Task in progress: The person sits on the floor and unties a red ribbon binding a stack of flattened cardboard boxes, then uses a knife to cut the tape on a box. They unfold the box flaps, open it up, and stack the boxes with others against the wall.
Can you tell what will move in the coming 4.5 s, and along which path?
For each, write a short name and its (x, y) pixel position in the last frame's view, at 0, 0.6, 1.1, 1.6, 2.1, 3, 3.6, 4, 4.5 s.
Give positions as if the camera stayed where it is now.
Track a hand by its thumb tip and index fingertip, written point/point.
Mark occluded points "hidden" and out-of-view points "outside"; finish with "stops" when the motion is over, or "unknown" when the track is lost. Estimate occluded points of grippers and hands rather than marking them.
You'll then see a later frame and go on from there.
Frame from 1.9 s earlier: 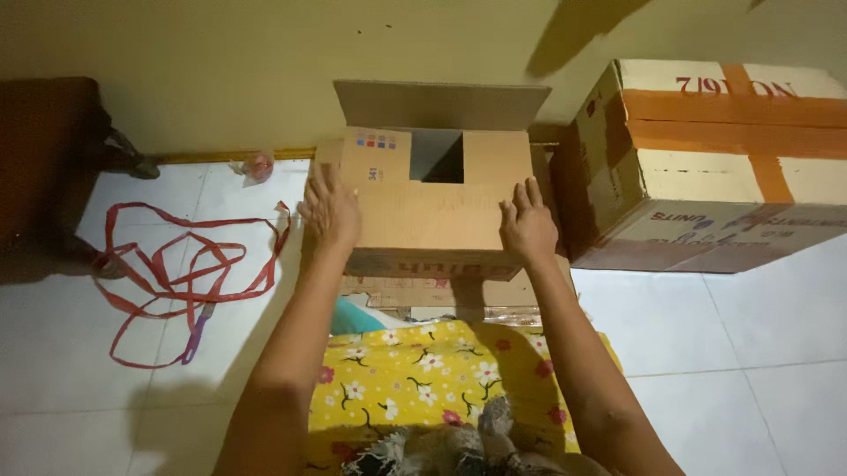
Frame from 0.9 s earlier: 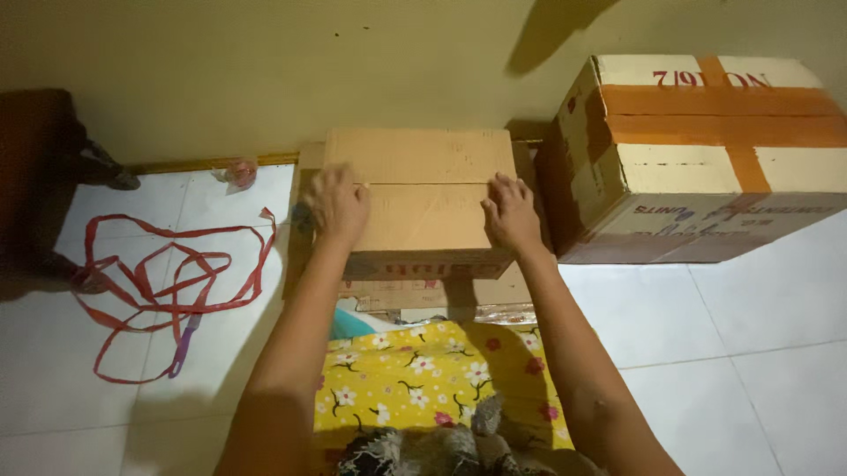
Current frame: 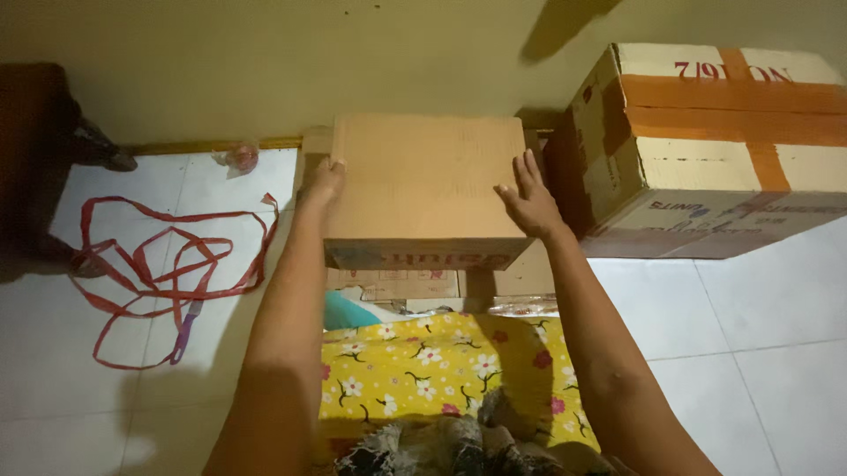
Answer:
brown Galuh box with intact plain flaps: (426, 189) (431, 191) (428, 169) (421, 175) (422, 168) (502, 83) (635, 65) (680, 66) (717, 52)
left hand: (341, 162)/(331, 159) (340, 168)/(333, 170) (311, 168)/(307, 160) (320, 168)/(314, 162) (325, 129)/(330, 139) (371, 69)/(383, 76) outside/(535, 4) outside outside
right hand: (500, 187)/(519, 155) (521, 178)/(530, 164) (552, 165)/(536, 146) (537, 178)/(512, 169) (501, 157)/(485, 168) (710, 120)/(675, 114) outside outside outside

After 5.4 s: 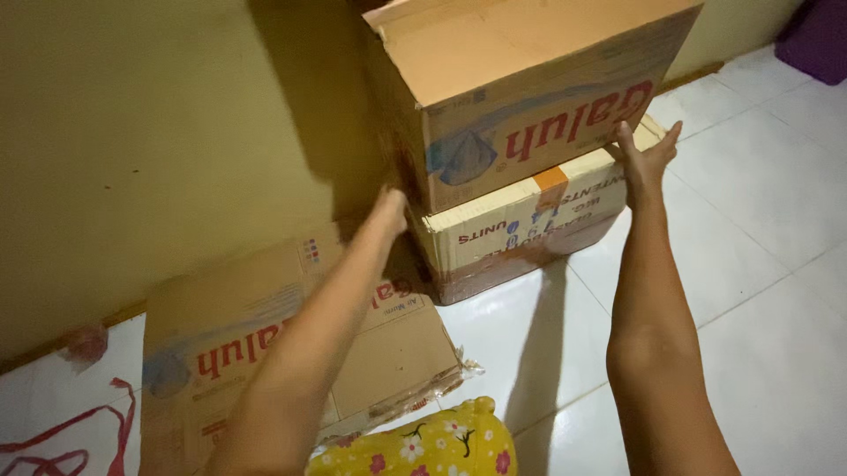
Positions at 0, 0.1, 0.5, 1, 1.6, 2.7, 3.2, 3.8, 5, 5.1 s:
brown Galuh box with intact plain flaps: (527, 93) (535, 94) (547, 103) (513, 110) stops
brown Galuh box with torn flaps: (285, 341) (285, 341) (285, 341) (285, 341) (267, 323) (258, 341) (201, 361) (154, 398) outside outside
left hand: (397, 162)/(403, 167) (405, 167)/(421, 172) (410, 166)/(423, 176) (359, 247)/(350, 238) (232, 387)/(184, 380) (176, 364)/(175, 354) (155, 363)/(160, 354) (174, 389)/(131, 372) (111, 373)/(74, 349) (98, 366)/(80, 355)
right hand: (620, 126)/(678, 125) (620, 130)/(681, 123) (625, 145)/(677, 136) (490, 229)/(494, 229) (399, 303)/(437, 281) (354, 397)/(345, 328) (367, 346)/(345, 319) (361, 308)/(356, 298) (433, 291)/(439, 284) (441, 293)/(445, 284)

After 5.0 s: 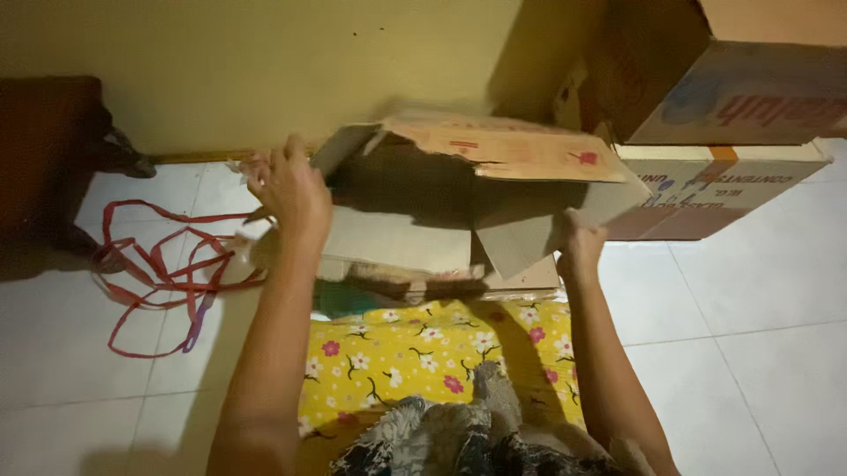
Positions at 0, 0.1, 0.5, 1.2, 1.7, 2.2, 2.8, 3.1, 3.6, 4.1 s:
brown Galuh box with torn flaps: (443, 198) (445, 201) (427, 171) (434, 193) (450, 188) (436, 189) (432, 194) (435, 194) (431, 184) (431, 193)
left hand: (315, 177)/(298, 148) (306, 169)/(297, 155) (262, 77)/(244, 75) (280, 117)/(288, 108) (411, 129)/(426, 74) (365, 69)/(356, 9) (328, 99)/(332, 73) (357, 209)/(368, 181) (272, 188)/(311, 155) (336, 185)/(301, 143)
right hand: (567, 210)/(571, 208) (576, 213)/(578, 209) (598, 160)/(610, 134) (586, 127)/(609, 76) (568, 126)/(570, 87) (506, 169)/(508, 130) (474, 164)/(492, 115) (481, 162)/(499, 109) (487, 157)/(502, 123) (585, 123)/(559, 112)

